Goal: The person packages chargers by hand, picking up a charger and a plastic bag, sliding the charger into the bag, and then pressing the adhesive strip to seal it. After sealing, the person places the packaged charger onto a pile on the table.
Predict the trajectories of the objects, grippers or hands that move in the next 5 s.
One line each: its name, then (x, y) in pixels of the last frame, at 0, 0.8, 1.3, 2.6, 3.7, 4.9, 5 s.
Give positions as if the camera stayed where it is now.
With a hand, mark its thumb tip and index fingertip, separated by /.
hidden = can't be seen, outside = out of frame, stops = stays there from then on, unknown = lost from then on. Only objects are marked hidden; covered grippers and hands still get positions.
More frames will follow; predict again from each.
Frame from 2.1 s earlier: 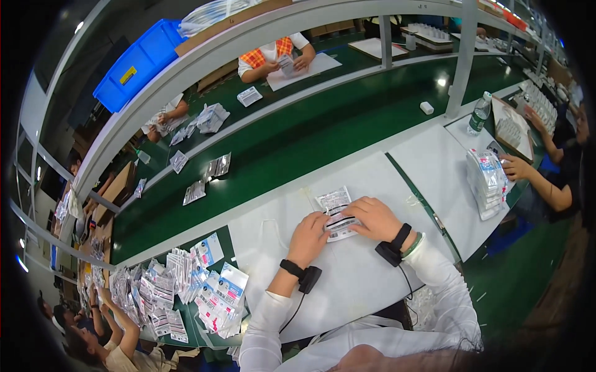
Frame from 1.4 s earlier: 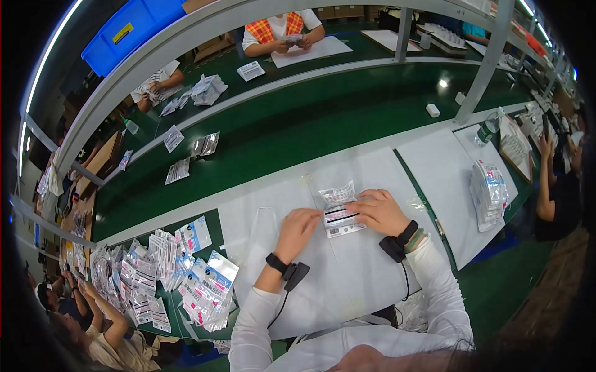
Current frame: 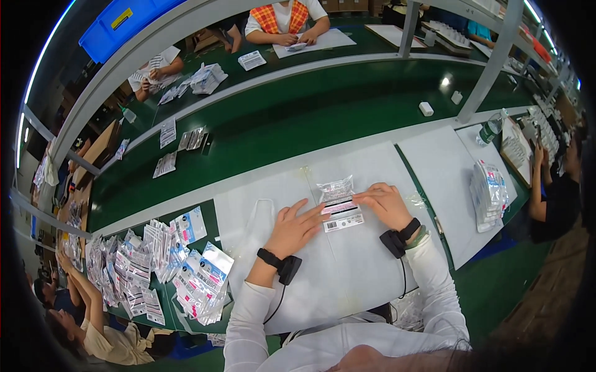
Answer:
printed plastic bag with charger: (340, 206) (334, 198) (346, 204) (338, 202) (325, 207) (278, 134) (278, 134)
left hand: (316, 229)/(326, 217) (326, 223)/(329, 217) (322, 227)/(327, 218) (320, 227)/(325, 211) (293, 239)/(295, 227) (311, 203)/(309, 196) (310, 204)/(308, 196)
right hand: (362, 206)/(358, 199) (335, 228)/(336, 224) (455, 256)/(455, 257) (370, 211)/(353, 200) (349, 188)/(336, 169) (340, 199)/(336, 179) (341, 203)/(336, 180)

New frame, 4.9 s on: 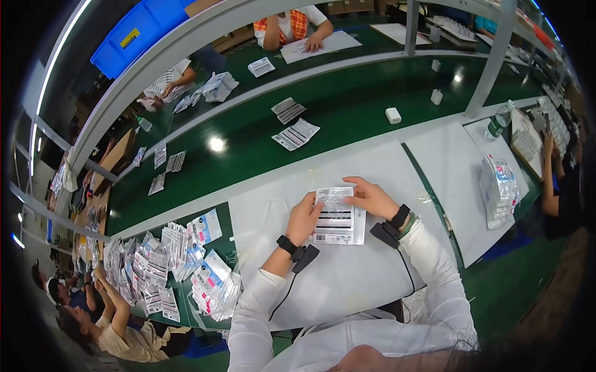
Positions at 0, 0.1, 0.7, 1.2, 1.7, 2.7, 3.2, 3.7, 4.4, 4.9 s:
printed plastic bag: (359, 223) (359, 223) (377, 168) (389, 174) stops
white charger: (393, 115) (393, 115) (393, 115) (393, 115) (393, 115) (361, 120) (326, 171) (336, 210) (320, 236) (324, 239)
left hand: (321, 205)/(320, 198) (320, 205)/(319, 198) (313, 205)/(306, 188) (329, 225)/(328, 212) (330, 246)/(337, 237) (323, 227)/(336, 214) (323, 223)/(336, 212) (324, 222)/(334, 210) stops
right hand: (348, 200)/(345, 180) (349, 203)/(345, 181) (385, 179)/(376, 168) (339, 208)/(329, 202) (342, 225)/(320, 206) (362, 125)/(367, 105) (360, 166)/(339, 147) (356, 214)/(351, 187) (341, 240)/(331, 222) (346, 246)/(337, 236)

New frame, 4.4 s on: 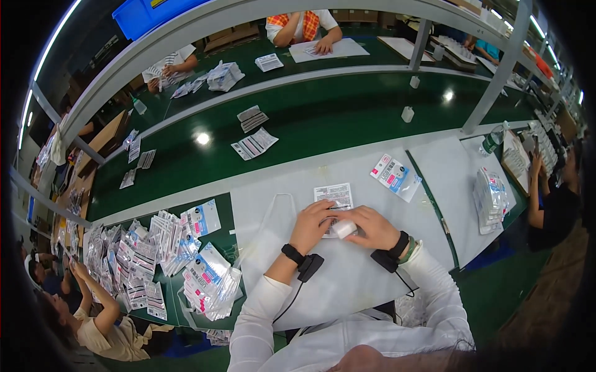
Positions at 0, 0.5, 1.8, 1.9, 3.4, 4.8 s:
left hand: (329, 220)/(335, 212) (334, 218)/(338, 212) (320, 211)/(322, 199) (322, 216)/(324, 202) (307, 205)/(305, 202) (316, 249)/(322, 230)
right hand: (348, 237)/(339, 219) (352, 244)/(344, 233) (343, 219)/(343, 210) (345, 220)/(345, 210) (342, 234)/(338, 217) (328, 237)/(329, 231)

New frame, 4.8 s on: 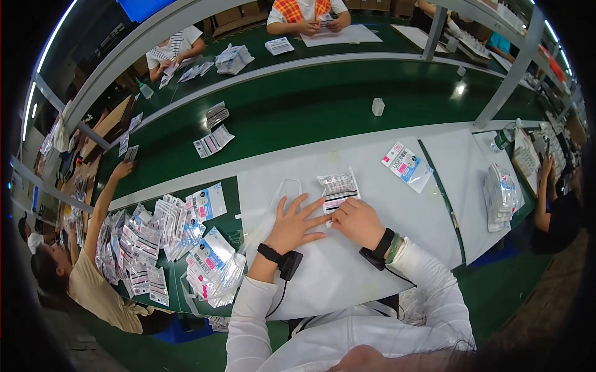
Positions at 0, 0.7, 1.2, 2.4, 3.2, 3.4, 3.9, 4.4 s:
printed plastic bag: (339, 193) (347, 193) (351, 194) (281, 87) stops
printed plastic bag: (407, 166) (407, 166) (407, 166) (407, 166) (399, 163) (378, 149) (348, 193) (348, 195)
left hand: (323, 237)/(329, 218) (323, 234)/(328, 213) (323, 228)/(325, 206) (309, 205)/(311, 201) (310, 206)/(313, 202) (305, 204)/(309, 199) (341, 208)/(343, 194) (341, 210)/(338, 201)
right hand: (335, 225)/(337, 220) (463, 259)/(466, 255) (389, 207)/(366, 197) (351, 190)/(340, 167) (398, 162)/(403, 148) (383, 153)/(385, 144) (361, 202)/(356, 191) (346, 193)/(335, 185)

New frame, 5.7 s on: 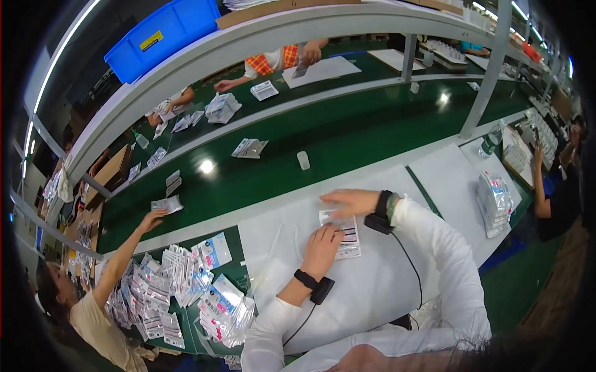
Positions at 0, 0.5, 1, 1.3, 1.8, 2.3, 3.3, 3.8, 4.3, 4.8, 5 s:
printed plastic bag: (341, 233) (339, 235) (336, 220) (335, 223) (338, 225) (338, 227) (341, 231) (343, 232) (343, 235) (343, 229) (346, 228)
white charger: (304, 160) (294, 165) (352, 237) (347, 244) hidden hidden hidden hidden hidden hidden hidden
left hand: (333, 243)/(340, 234) (330, 243)/(339, 234) (335, 237)/(337, 227) (339, 233)/(340, 227) (344, 232)/(347, 226) (339, 231)/(342, 221) (333, 230)/(333, 222) (328, 257)/(332, 241) (324, 261)/(330, 248) (328, 252)/(331, 245) (331, 252)/(334, 244)
right hand: (335, 224)/(320, 196) (295, 173)/(290, 169) (355, 244)/(346, 224) (353, 254)/(348, 237) (346, 235)/(352, 221) (354, 233)/(351, 222) (352, 240)/(347, 230) (362, 249)/(354, 235) (364, 242)/(359, 233) (334, 260)/(336, 253) (339, 260)/(340, 255)

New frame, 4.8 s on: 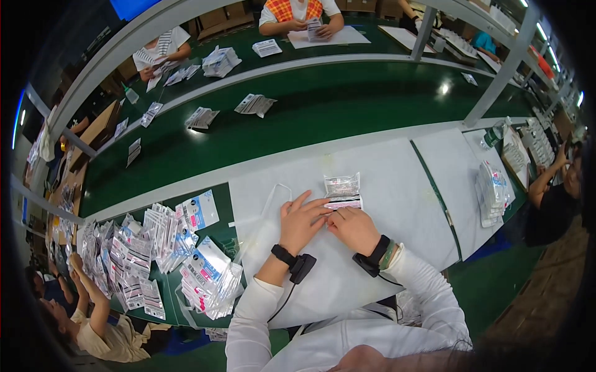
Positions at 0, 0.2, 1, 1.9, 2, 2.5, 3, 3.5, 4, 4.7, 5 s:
printed plastic bag: (343, 195) (346, 194) (344, 201) (343, 203) (343, 202) (342, 200) (342, 203) (334, 229) (329, 228) (339, 199) (328, 194)
left hand: (324, 219)/(328, 212) (327, 219)/(331, 211) (324, 220)/(332, 206) (325, 218)/(327, 204) (325, 218)/(329, 207) (316, 213)/(318, 206) (314, 202)/(313, 199) (325, 209)/(324, 206) (322, 210)/(321, 210) (334, 217)/(330, 204) (325, 210)/(324, 210)
right hand: (330, 228)/(333, 220) (335, 228)/(337, 223) (471, 252)/(471, 248) (362, 215)/(354, 198) (364, 214)/(355, 200) (373, 193)/(366, 182) (353, 195)/(351, 174) (346, 220)/(340, 200) (342, 220)/(338, 201) (347, 199)/(346, 183) (348, 197)/(341, 185)

